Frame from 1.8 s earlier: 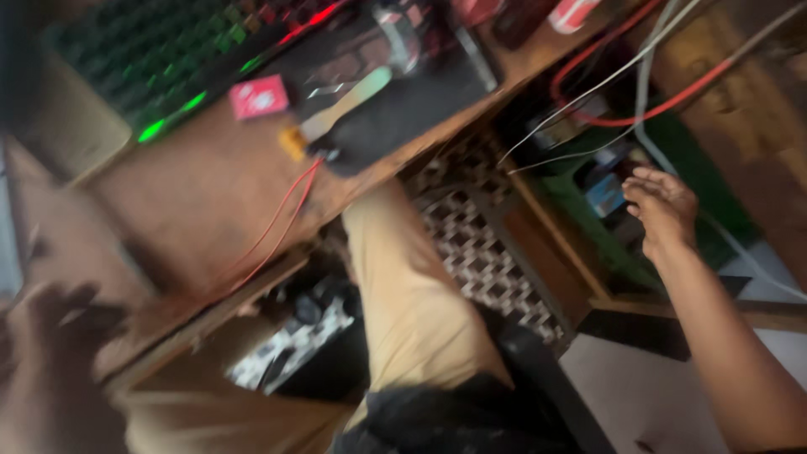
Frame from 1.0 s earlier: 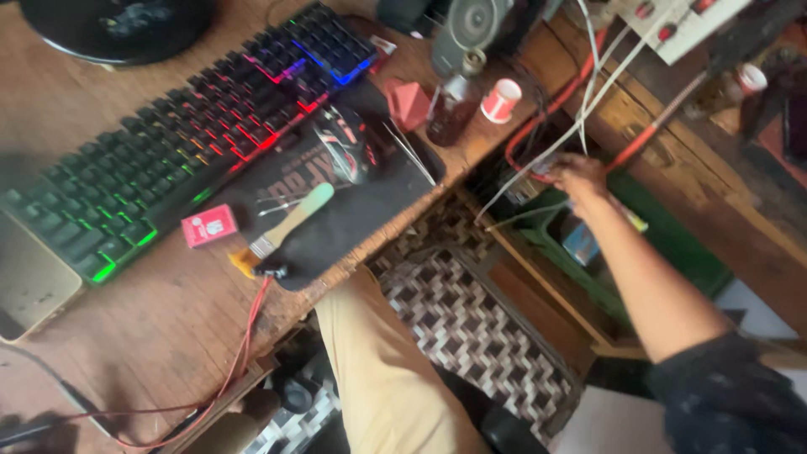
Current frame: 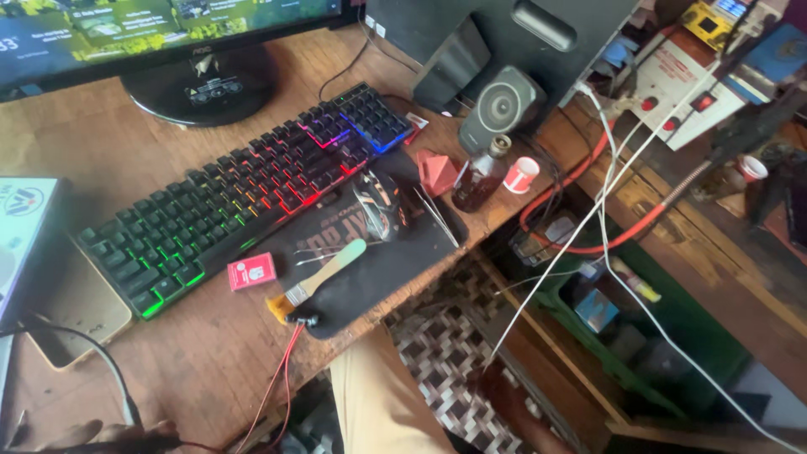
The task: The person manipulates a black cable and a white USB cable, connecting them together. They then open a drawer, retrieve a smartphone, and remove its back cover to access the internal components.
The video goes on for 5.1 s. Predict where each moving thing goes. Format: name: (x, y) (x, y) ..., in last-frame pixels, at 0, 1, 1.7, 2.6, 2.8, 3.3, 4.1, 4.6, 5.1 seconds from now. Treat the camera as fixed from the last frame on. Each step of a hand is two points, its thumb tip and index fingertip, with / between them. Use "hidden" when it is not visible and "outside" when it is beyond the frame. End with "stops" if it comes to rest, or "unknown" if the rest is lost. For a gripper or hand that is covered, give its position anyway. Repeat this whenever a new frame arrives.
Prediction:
black neckband earphones with red wires: (120, 385) hidden (279, 318) (266, 309) (251, 305) (270, 299) (265, 310) (263, 318) (255, 314)
white USB cable: (593, 212) (530, 254) (442, 258) (451, 261) (453, 263) (453, 261) (443, 260) (441, 251) (442, 252)
left hand: (148, 379)/(125, 368) (260, 403)/(238, 373) (278, 322)/(278, 312) (282, 319)/(289, 307) (282, 318)/(285, 301) (298, 320)/(289, 290) (277, 318)/(278, 278) (283, 323)/(275, 307) (267, 318)/(270, 300)
right hand: (457, 369)/(451, 362) (403, 329)/(402, 315) (337, 312)/(339, 299) (335, 313)/(335, 298) (334, 311)/(336, 297) (338, 300)/(337, 287) (342, 299)/(341, 287) (341, 307)/(341, 293) (349, 303)/(348, 290)

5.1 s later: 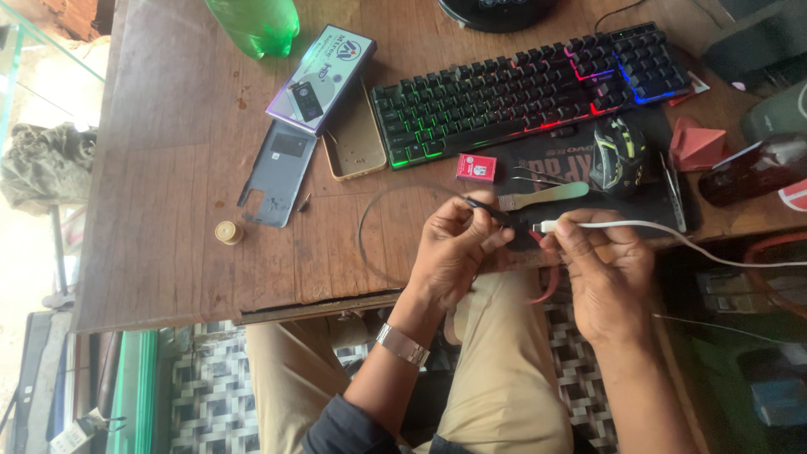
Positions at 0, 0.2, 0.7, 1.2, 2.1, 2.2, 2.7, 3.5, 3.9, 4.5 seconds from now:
black neckband earphones with red wires: (474, 203) (478, 198) (394, 90) (411, 152) (440, 208) (450, 214) (450, 188) (452, 182) stops
white USB cable: (668, 231) (674, 236) (675, 244) (608, 265) (614, 256) (611, 252) (609, 252) (624, 233) (642, 232) (640, 231)
left hand: (483, 210)/(490, 198) (469, 198)/(486, 193) (367, 103)/(389, 91) (388, 125)/(394, 122) (442, 222)/(432, 207) (451, 230)/(444, 220) (469, 226)/(461, 222) (472, 230)/(468, 230) (472, 231)/(467, 232) (469, 230)/(464, 221)
right hand: (564, 229)/(568, 218) (576, 227)/(578, 221) (639, 223)/(604, 246) (508, 285)/(490, 312) (509, 258)/(513, 245) (499, 243)/(502, 231) (491, 233)/(498, 219) (485, 230)/(487, 223) (483, 227)/(486, 220) (480, 225)/(482, 215)

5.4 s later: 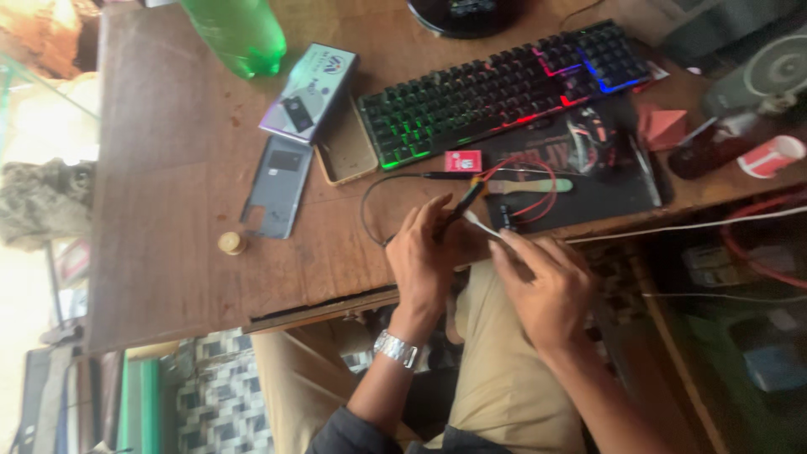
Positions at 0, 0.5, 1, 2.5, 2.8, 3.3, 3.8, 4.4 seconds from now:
white USB cable: (643, 231) (704, 228) (699, 230) (592, 243) (592, 242) (543, 246) stops
left hand: (456, 221)/(447, 195) (457, 228)/(455, 207) (453, 229)/(453, 207) (450, 261)/(450, 229) (446, 259)/(447, 228) (449, 260)/(451, 233) (424, 270)/(424, 232) (397, 283)/(361, 241)
right hand: (499, 245)/(505, 226) (477, 228)/(479, 216) (477, 227)/(478, 220) (459, 246)/(477, 193) (458, 251)/(464, 207) (521, 212)/(518, 180) (511, 189)/(510, 181) (529, 193)/(522, 172)

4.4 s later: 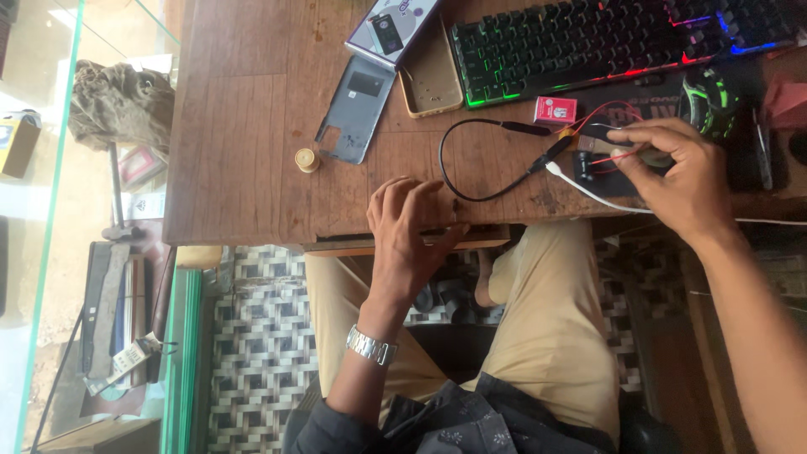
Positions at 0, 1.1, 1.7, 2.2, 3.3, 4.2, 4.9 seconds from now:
wooden desk drawer: (410, 240) (404, 242) (412, 250) (411, 274) stops
left hand: (460, 229)/(434, 179) (378, 250)/(377, 240) (373, 265)/(374, 255) (374, 298)/(372, 295) (376, 286)/(381, 266) (347, 303)/(333, 281) (426, 319)/(425, 307)
right hand: (618, 157)/(616, 133) (452, 273)/(444, 249) (472, 269)/(478, 245) (476, 322)/(484, 300) (488, 324)/(491, 294) (541, 261)/(533, 248) (567, 269)/(540, 251)

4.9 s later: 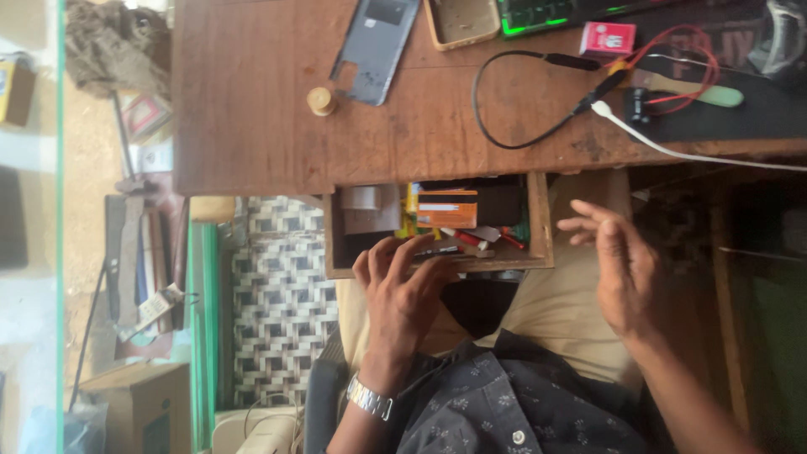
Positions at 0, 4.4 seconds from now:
left hand: (451, 275)/(450, 262) (454, 256)/(460, 232)
right hand: (609, 223)/(577, 203) outside

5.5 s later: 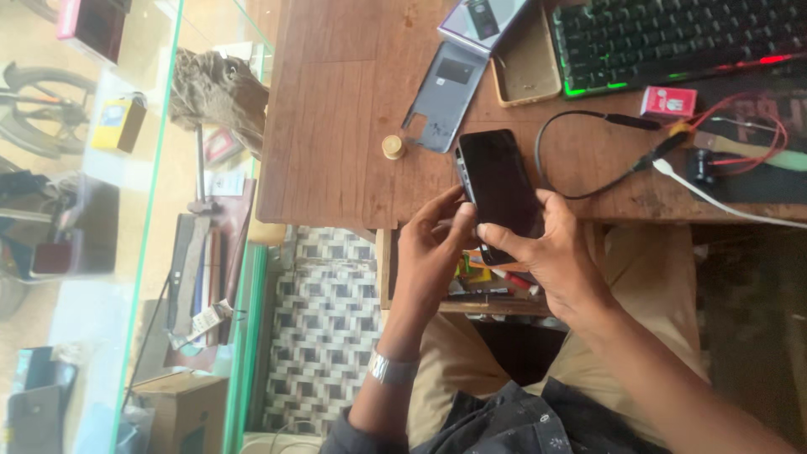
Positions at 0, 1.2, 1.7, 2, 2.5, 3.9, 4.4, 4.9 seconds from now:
black neckband earphones with red wires: (646, 158) (710, 136) (717, 158) (737, 150) outside outside stops
black smartphone: (501, 195) (513, 184) (511, 181) (512, 180) (517, 178) (517, 164) (518, 159) (518, 155)
left hand: (467, 208)/(462, 186) (499, 196)/(479, 175) (494, 191)/(473, 177) (496, 193)/(475, 177) (514, 199)/(483, 173) (544, 205)/(479, 161) (545, 194)/(487, 177) (529, 170)/(492, 172)
right hand: (487, 231)/(512, 193) (595, 182)/(634, 195) (611, 252)/(659, 179) (665, 206)/(658, 188) (734, 205)/(754, 172) (747, 262)/outside (635, 329)/(717, 250) (576, 280)/(616, 229)

